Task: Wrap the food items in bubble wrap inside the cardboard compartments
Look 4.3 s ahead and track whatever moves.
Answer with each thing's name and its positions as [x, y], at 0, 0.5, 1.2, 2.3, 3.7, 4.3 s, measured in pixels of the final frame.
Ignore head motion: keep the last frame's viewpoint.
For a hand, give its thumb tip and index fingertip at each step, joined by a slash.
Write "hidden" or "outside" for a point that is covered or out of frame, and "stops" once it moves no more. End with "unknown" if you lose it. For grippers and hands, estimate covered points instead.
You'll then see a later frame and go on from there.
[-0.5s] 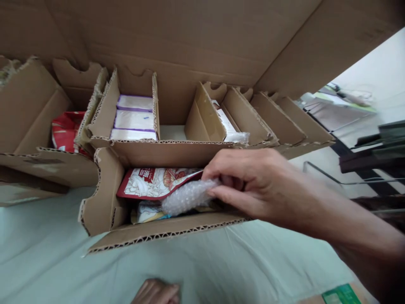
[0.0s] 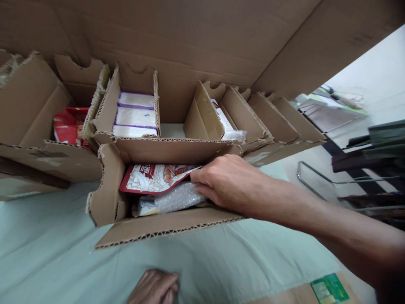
bubble wrap bundle: [178, 198] [173, 138] stops
cardboard box with maroon pouch: [170, 194] [170, 194] [169, 271] [218, 277] [197, 175] [189, 110]
right hand: [201, 184]/[203, 190] [270, 194]/[260, 191] [222, 293]/[216, 261] outside/[268, 298] [198, 218]/[211, 197] [196, 180]/[198, 176]

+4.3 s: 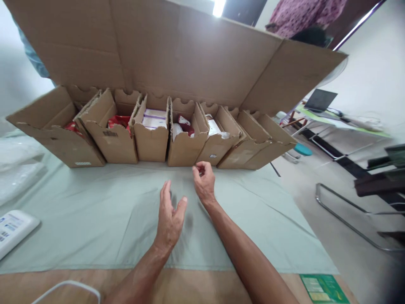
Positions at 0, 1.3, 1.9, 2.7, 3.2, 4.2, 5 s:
cardboard box with purple-white packs: [153, 131] [193, 203] [166, 163] [163, 159] stops
large bubble wrap sheet: hidden hidden hidden outside outside [186, 247] [164, 272]
left hand: [182, 195]/[170, 181] [154, 218]/[139, 199] [148, 181]/[127, 162] [175, 250]/[178, 229] [166, 246]/[160, 217] [182, 257]/[174, 233] [150, 218]/[147, 221]
right hand: [193, 164]/[195, 163] [220, 233]/[218, 215] [187, 186]/[188, 172] [31, 171]/[16, 174] outside [202, 226]/[195, 216] [208, 231]/[209, 234]

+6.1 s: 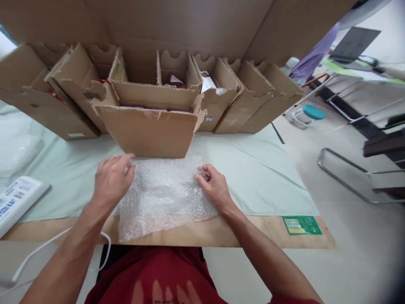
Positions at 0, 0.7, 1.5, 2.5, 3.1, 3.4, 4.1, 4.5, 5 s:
large bubble wrap sheet: [167, 196] [165, 195] [166, 194] [166, 179] [164, 178] [163, 178] [165, 180] [156, 177] [158, 177]
left hand: [129, 166]/[131, 155] [145, 193]/[140, 173] [154, 233]/[162, 197] [136, 182]/[134, 187] [132, 180]/[125, 169] [131, 183]/[122, 166] [164, 201]/[166, 182] [168, 192]/[169, 175] [168, 193]/[168, 175]
right hand: [196, 175]/[198, 171] [187, 187]/[190, 168] [219, 215]/[197, 205] [200, 182]/[199, 167] [196, 175]/[200, 157] [194, 174]/[197, 160] [183, 202]/[185, 178] [173, 196]/[171, 177] [191, 187]/[184, 185]

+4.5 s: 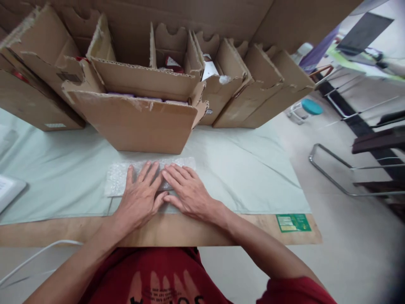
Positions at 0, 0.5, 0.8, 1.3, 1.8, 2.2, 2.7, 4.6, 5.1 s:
cardboard box with purple-white packs: [140, 111] [140, 111] [140, 111] [140, 111] [140, 111] [140, 111] [140, 111] [149, 114] [107, 165]
large bubble wrap sheet: [151, 175] [153, 174] [169, 179] [165, 192] [165, 187] [127, 64] [145, 88] [106, 137] [106, 137]
left hand: [164, 190]/[165, 172] [164, 191]/[164, 171] [143, 186]/[154, 178] [135, 182]/[132, 183] [115, 175]/[108, 164] [48, 75]/[65, 58] unknown
right hand: [169, 195]/[167, 174] [188, 186]/[181, 183] [197, 175]/[191, 176] [195, 179]/[199, 178] [214, 177]/[213, 156] [223, 73]/[214, 68] [190, 88]/[183, 91] [193, 137]/[208, 100] [181, 172]/[188, 133]

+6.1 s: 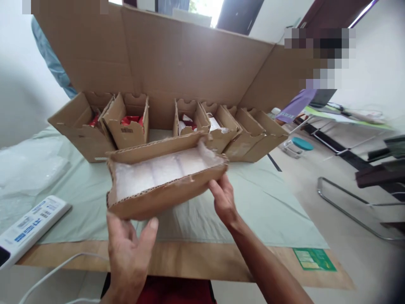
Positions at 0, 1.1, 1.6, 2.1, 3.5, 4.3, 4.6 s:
cardboard box with purple-white packs: [165, 176] [160, 157] [163, 131] [164, 113] stops
cardboard box with bright red packets: [128, 121] [128, 121] [128, 121] [128, 121] [172, 157] [180, 153] [178, 154]
left hand: [154, 211]/[121, 184] [178, 221]/[163, 197] [174, 169]/[166, 146] [171, 189]/[163, 168] [155, 182]/[137, 169] [161, 185]/[145, 167] [154, 216]/[155, 197]
right hand: [211, 181]/[207, 161] [179, 164]/[173, 146] [190, 152]/[181, 145] [153, 142]/[149, 127] [196, 176]/[195, 163] [203, 175]/[200, 175] [162, 197]/[160, 204]

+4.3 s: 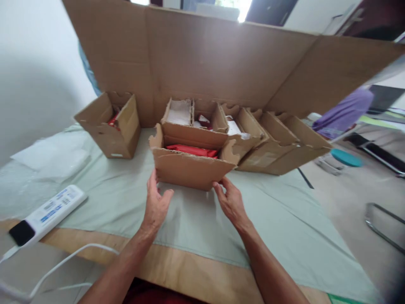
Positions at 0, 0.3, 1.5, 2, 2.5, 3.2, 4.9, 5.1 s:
small bubble wrap sheet: hidden hidden [166, 209] [193, 248] [207, 256] [183, 241] [182, 218] [182, 218]
left hand: [169, 189]/[155, 169] [159, 221]/[162, 201] [138, 198]/[150, 196] [184, 216]/[177, 211] [212, 221]/[199, 228] [161, 236]/[160, 235] unknown
right hand: [215, 184]/[212, 183] [169, 203]/[167, 210] [179, 223]/[177, 232] [222, 229]/[213, 239] [197, 242]/[196, 228] [220, 227]/[216, 206] [213, 233]/[209, 239] [212, 224]/[212, 228]

